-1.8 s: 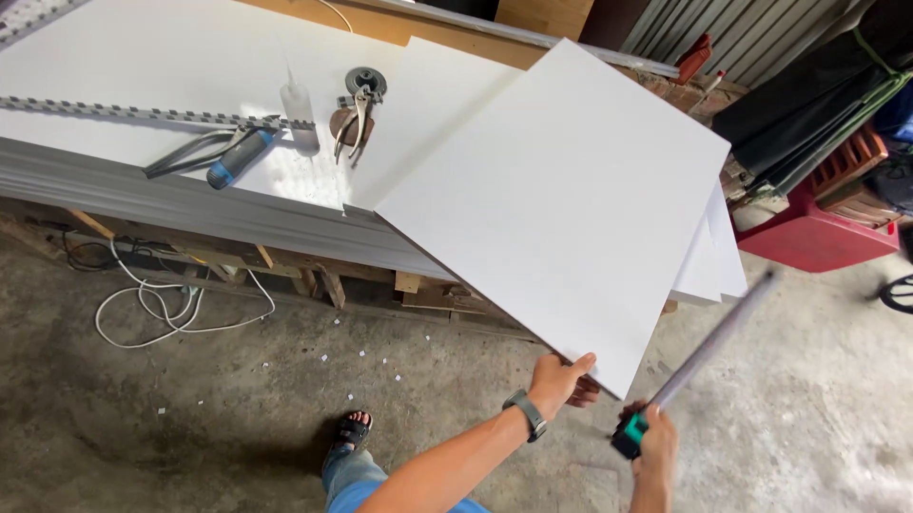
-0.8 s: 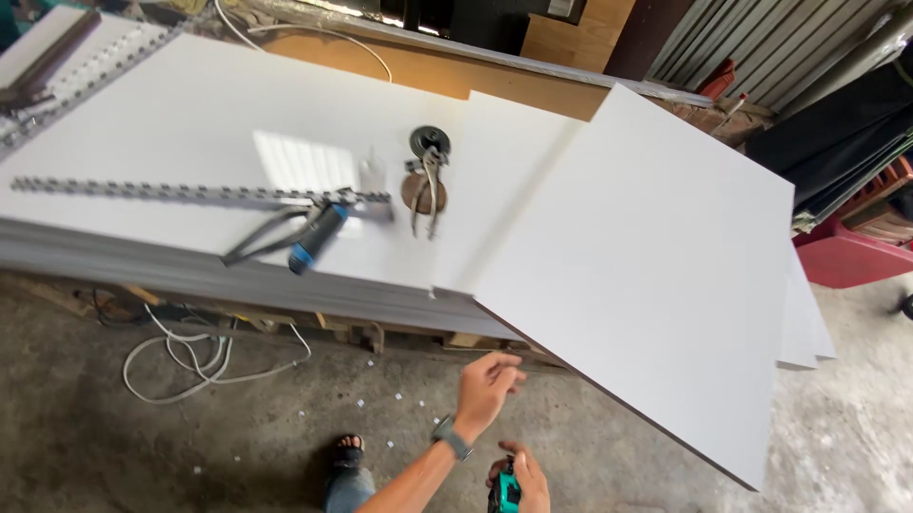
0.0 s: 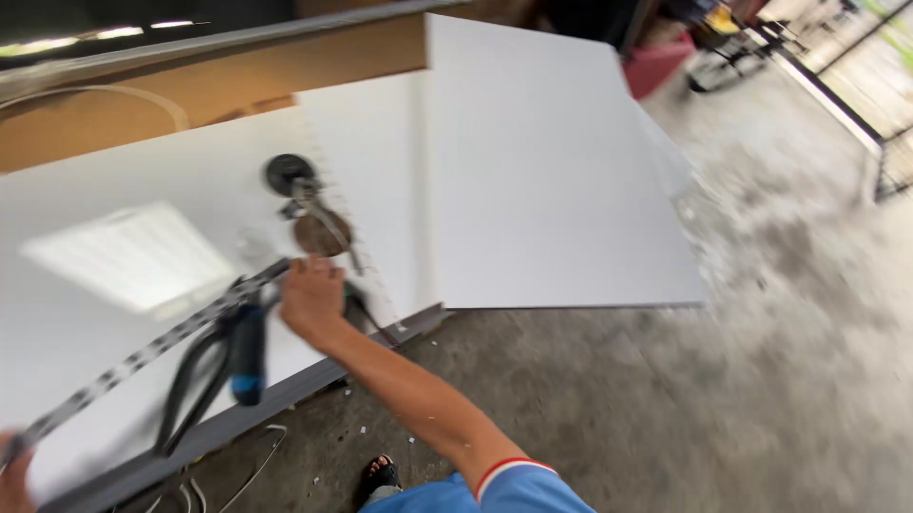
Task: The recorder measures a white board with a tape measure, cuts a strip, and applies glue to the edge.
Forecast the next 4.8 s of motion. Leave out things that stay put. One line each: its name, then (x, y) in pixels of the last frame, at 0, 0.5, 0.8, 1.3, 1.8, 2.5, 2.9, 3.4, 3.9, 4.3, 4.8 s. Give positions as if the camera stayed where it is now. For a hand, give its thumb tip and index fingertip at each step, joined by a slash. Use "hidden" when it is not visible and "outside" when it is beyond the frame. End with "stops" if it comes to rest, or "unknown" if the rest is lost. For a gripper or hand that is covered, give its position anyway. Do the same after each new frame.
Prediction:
long gray toothed edge strip: (143, 356) (435, 392) (519, 371) (579, 327) (580, 313) (564, 312) (570, 301) (546, 299) (543, 297) (542, 314) (541, 311)
right hand: (296, 293)/(304, 263) (511, 346)/(508, 310) (627, 356)/(645, 341) (665, 323)/(674, 314) (661, 306)/(680, 299) (663, 306)/(687, 302) (650, 303)/(680, 289) (596, 306)/(611, 284) (557, 315)/(590, 277) stops

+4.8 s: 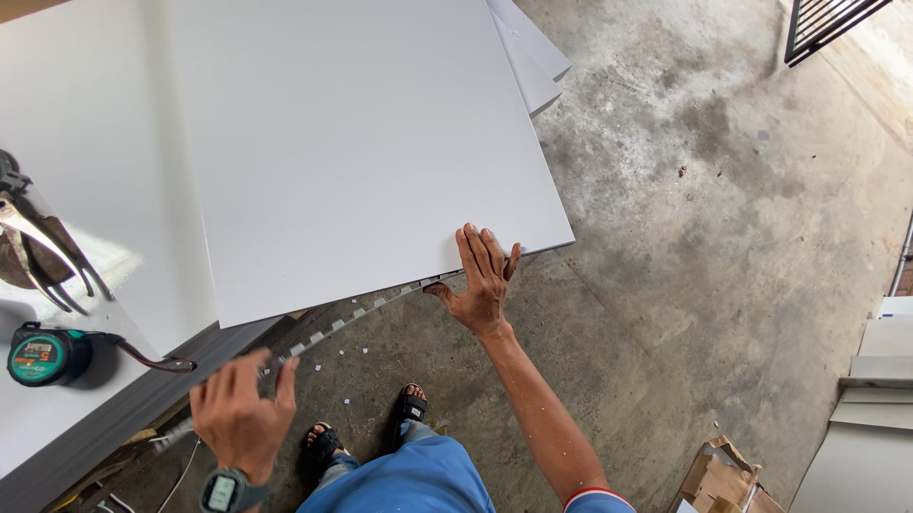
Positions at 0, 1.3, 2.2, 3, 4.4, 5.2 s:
long gray toothed edge strip: (359, 312) (364, 296) (396, 292) (401, 283) (398, 384) (355, 313)
left hand: (292, 363)/(259, 362) (285, 318)/(247, 292) (389, 294)/(353, 249) (250, 337)/(200, 306) (177, 370)/(196, 361) (131, 354)/(134, 354)
right hand: (424, 287)/(459, 235) (429, 279)/(464, 232) (426, 287)/(462, 239) (448, 277)/(483, 229) (472, 368)/(463, 349) (540, 266)/(566, 253)

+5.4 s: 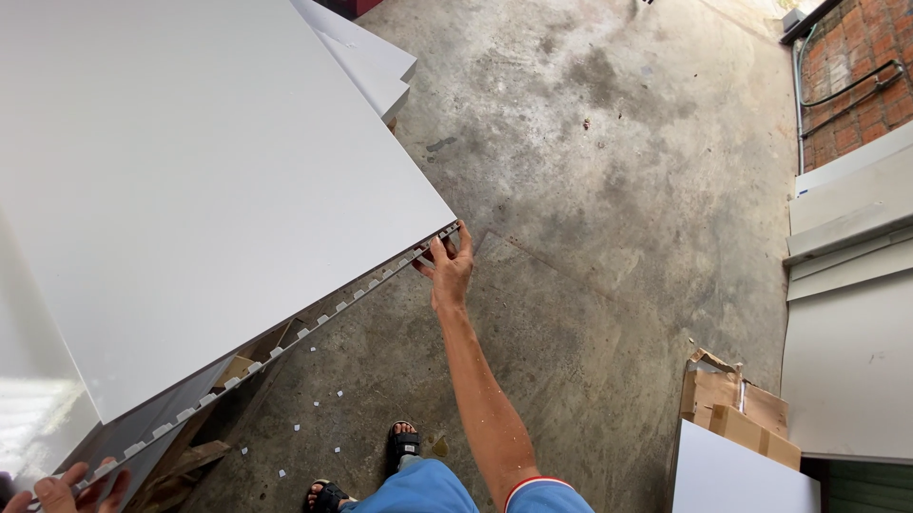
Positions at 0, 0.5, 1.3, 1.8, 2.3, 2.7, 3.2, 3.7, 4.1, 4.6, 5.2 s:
large white board: (185, 150) (185, 150) (185, 150) (185, 150) (185, 150) (185, 150) (185, 150) (169, 177) (171, 182) (167, 177) (175, 170)
long gray toothed edge strip: (278, 351) (278, 348) (295, 328) (243, 353) (243, 352) (244, 346) (268, 334) (275, 350) stops
left hand: (51, 475)/(61, 474) (37, 477)/(49, 485) (306, 337)/(249, 292) (331, 304)/(284, 270) (326, 306)/(286, 268) (325, 302)/(289, 268) (224, 339)/(226, 291) (259, 358)/(232, 311) (264, 363)/(230, 325) (263, 360)/(234, 324) (239, 369)/(242, 331)
right hand: (435, 241)/(460, 221) (435, 240)/(463, 219) (434, 237)/(462, 217) (391, 258)/(411, 224) (334, 296)/(338, 260) (332, 290)/(338, 257) (332, 299)/(344, 257) (299, 341)/(314, 280) (289, 341)/(305, 291) (314, 324)/(315, 277) (353, 287)/(354, 294)

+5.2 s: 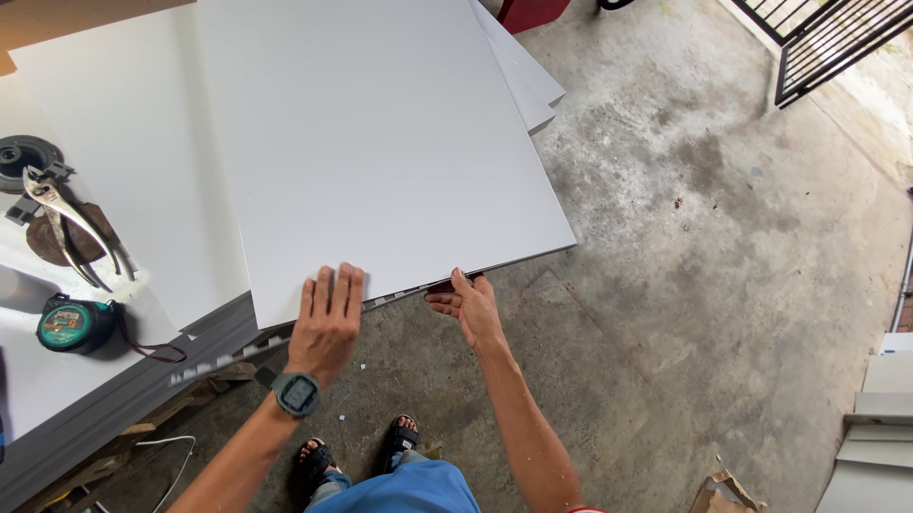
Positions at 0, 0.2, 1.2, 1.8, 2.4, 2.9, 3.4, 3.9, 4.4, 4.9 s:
long gray toothed edge strip: (374, 304) (390, 318) (374, 356) (41, 499) outside outside outside hidden hidden hidden
silver slip-joint pliers: (71, 221) (71, 221) (71, 221) (71, 221) (71, 221) (71, 221) (107, 189) (253, 384) (453, 347) (474, 336)
left hand: (342, 306)/(359, 273) (351, 332)/(376, 298) (358, 359)/(348, 348) outside unknown
right hand: (459, 269)/(453, 276) (457, 274)/(454, 276) (449, 317)/(439, 315) (99, 442)/(85, 396) outside (117, 289)/(120, 256) (106, 213)/(139, 184) (257, 420)/(275, 399) (452, 351)/(444, 346) (479, 345)/(482, 337)

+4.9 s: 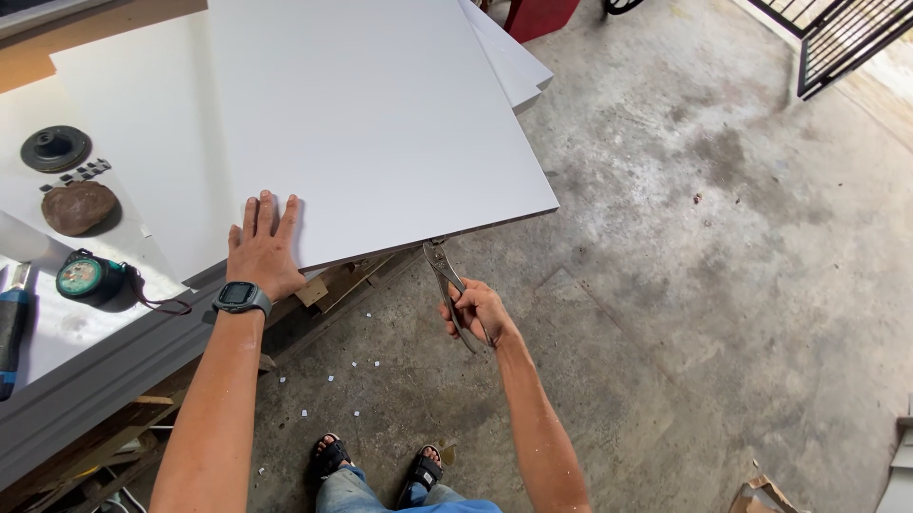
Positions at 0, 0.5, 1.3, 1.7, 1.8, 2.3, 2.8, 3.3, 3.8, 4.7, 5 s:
silver slip-joint pliers: (451, 288) (433, 290) (458, 346) (336, 232) (321, 210) (150, 193) (109, 198) (78, 212) stops
blue and black utility knife: (10, 335) (10, 335) (10, 335) (10, 335) (10, 335) (10, 335) outside (156, 400) (283, 304) (304, 283) (308, 285)
left hand: (294, 278)/(293, 196) (293, 278)/(293, 199) (289, 283)/(292, 205) (312, 335)/(297, 283) (281, 373)/(261, 333) (6, 374)/outside (30, 354)/(7, 346) (181, 434)/(203, 415) (271, 241)/(284, 262) (266, 241)/(271, 255) (269, 243)/(274, 259)
right hand: (460, 302)/(462, 293) (431, 307)/(431, 298) (466, 367)/(470, 360) (356, 270)/(353, 245) (331, 243)/(336, 218) (156, 231)/(168, 209) (106, 231)/(109, 211) (157, 389)/(154, 366) (305, 325)/(312, 287) (306, 296)/(301, 269) (313, 297)/(303, 264)

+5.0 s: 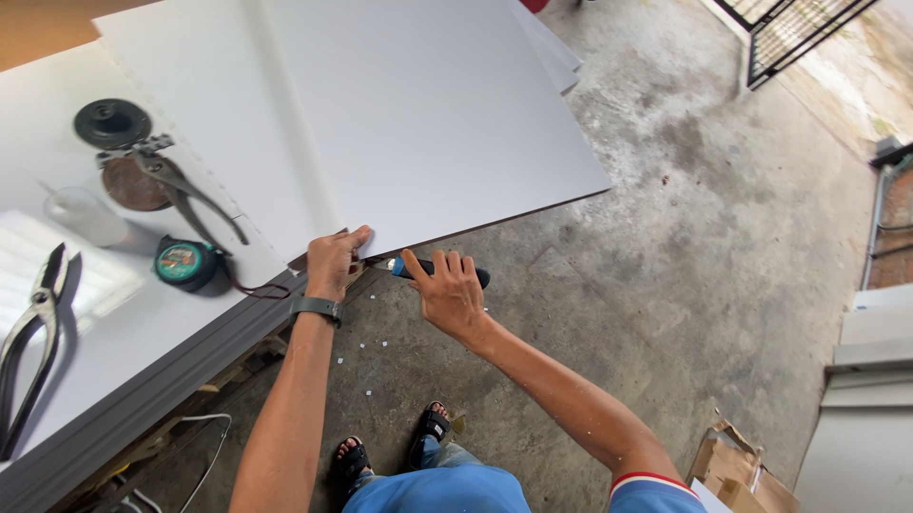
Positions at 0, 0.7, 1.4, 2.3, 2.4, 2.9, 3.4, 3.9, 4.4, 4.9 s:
blue and black utility knife: (431, 271) (522, 248) (532, 237) (541, 238) (541, 240) (551, 247) (549, 240) (548, 245) (551, 238) (537, 281)
left hand: (367, 230)/(366, 245) (351, 226)/(364, 241) (350, 228)/(364, 243) (343, 230)/(349, 238) stops
right hand: (414, 282)/(408, 251) (509, 255)/(504, 233) (513, 249)/(505, 221) (525, 247)/(518, 226) (524, 249)/(518, 228) (522, 255)/(522, 232) (527, 251)/(522, 224) (527, 252)/(520, 232) (526, 251)/(522, 225) (528, 257)/(516, 265)

